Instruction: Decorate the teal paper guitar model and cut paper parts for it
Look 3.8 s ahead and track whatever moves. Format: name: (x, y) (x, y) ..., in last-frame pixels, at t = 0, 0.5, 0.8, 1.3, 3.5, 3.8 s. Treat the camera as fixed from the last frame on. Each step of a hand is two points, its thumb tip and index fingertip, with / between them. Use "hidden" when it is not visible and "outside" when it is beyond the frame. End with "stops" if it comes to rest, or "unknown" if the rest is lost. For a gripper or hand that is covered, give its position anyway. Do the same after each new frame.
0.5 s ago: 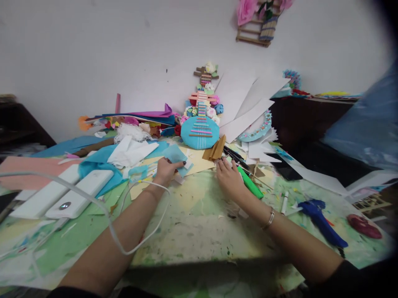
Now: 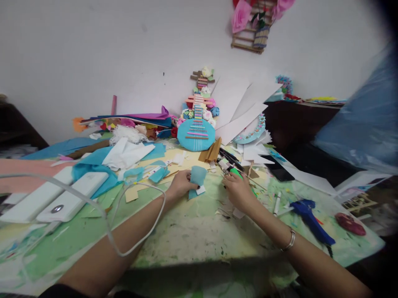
teal crepe paper piece: (197, 178) (194, 186) (192, 192) stops
blue hot glue gun: (307, 212) (307, 212) (307, 212) (307, 212) hidden (299, 219)
right hand: (228, 186)/(220, 184) (213, 185)/(206, 181) (207, 195)/(197, 190) (206, 191)/(201, 186) unknown

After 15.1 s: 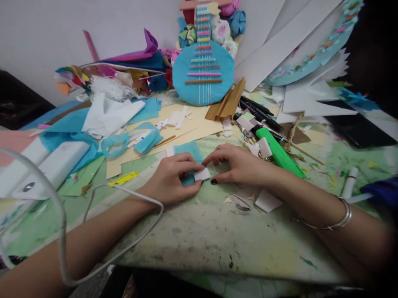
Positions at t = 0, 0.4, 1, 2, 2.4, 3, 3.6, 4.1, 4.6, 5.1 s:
right hand: (214, 179)/(203, 167) (214, 179)/(204, 167) (215, 178)/(204, 167) (212, 170)/(204, 167) (209, 173)/(204, 168) stops

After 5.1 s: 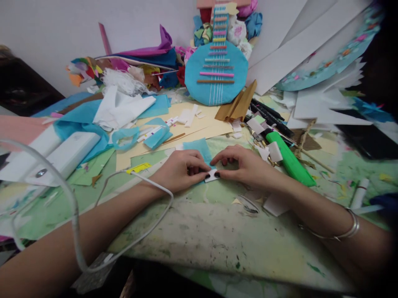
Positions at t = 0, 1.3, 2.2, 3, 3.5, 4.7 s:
teal crepe paper piece: (198, 152) (203, 143) (210, 140) (205, 147) (199, 151) (209, 151)
small white card rectangle: (211, 175) (209, 170) (211, 164) (210, 159) (210, 168) (208, 181)
left hand: (209, 174)/(214, 173) (209, 161)/(203, 134) (208, 163)/(207, 158) (204, 156)/(204, 154) (208, 171)/(205, 162) (212, 184)/(209, 180)
right hand: (217, 172)/(212, 166) (215, 152)/(219, 152) (216, 159)/(212, 157) (216, 164)/(212, 155) (214, 174)/(211, 165) (211, 184)/(217, 172)

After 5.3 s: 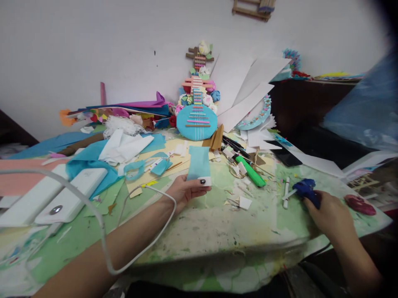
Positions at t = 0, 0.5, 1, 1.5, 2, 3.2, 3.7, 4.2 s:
teal crepe paper piece: (199, 164) (201, 178) (203, 183) (204, 183) (205, 183) (204, 183) (201, 180) (203, 183)
small white card rectangle: (205, 181) (209, 184) (211, 188) (211, 189) (211, 189) (211, 189) (209, 186) (211, 190)
blue hot glue gun: (307, 190) (344, 197) (246, 215) (245, 215) (251, 216) (252, 219) (307, 192) (305, 192)
left hand: (207, 182)/(206, 179) (210, 187)/(205, 184) (209, 190)/(206, 190) (209, 191)/(210, 189) (211, 191)/(210, 188) (210, 192)/(208, 189) (212, 188)/(208, 179) (214, 191)/(210, 184)
right hand: (305, 196)/(310, 192) (320, 204)/(318, 204) (240, 226)/(237, 225) (239, 226)/(240, 229) (245, 225)/(239, 215) (245, 230)/(243, 226) (302, 200)/(305, 201) (230, 186)/(222, 193)

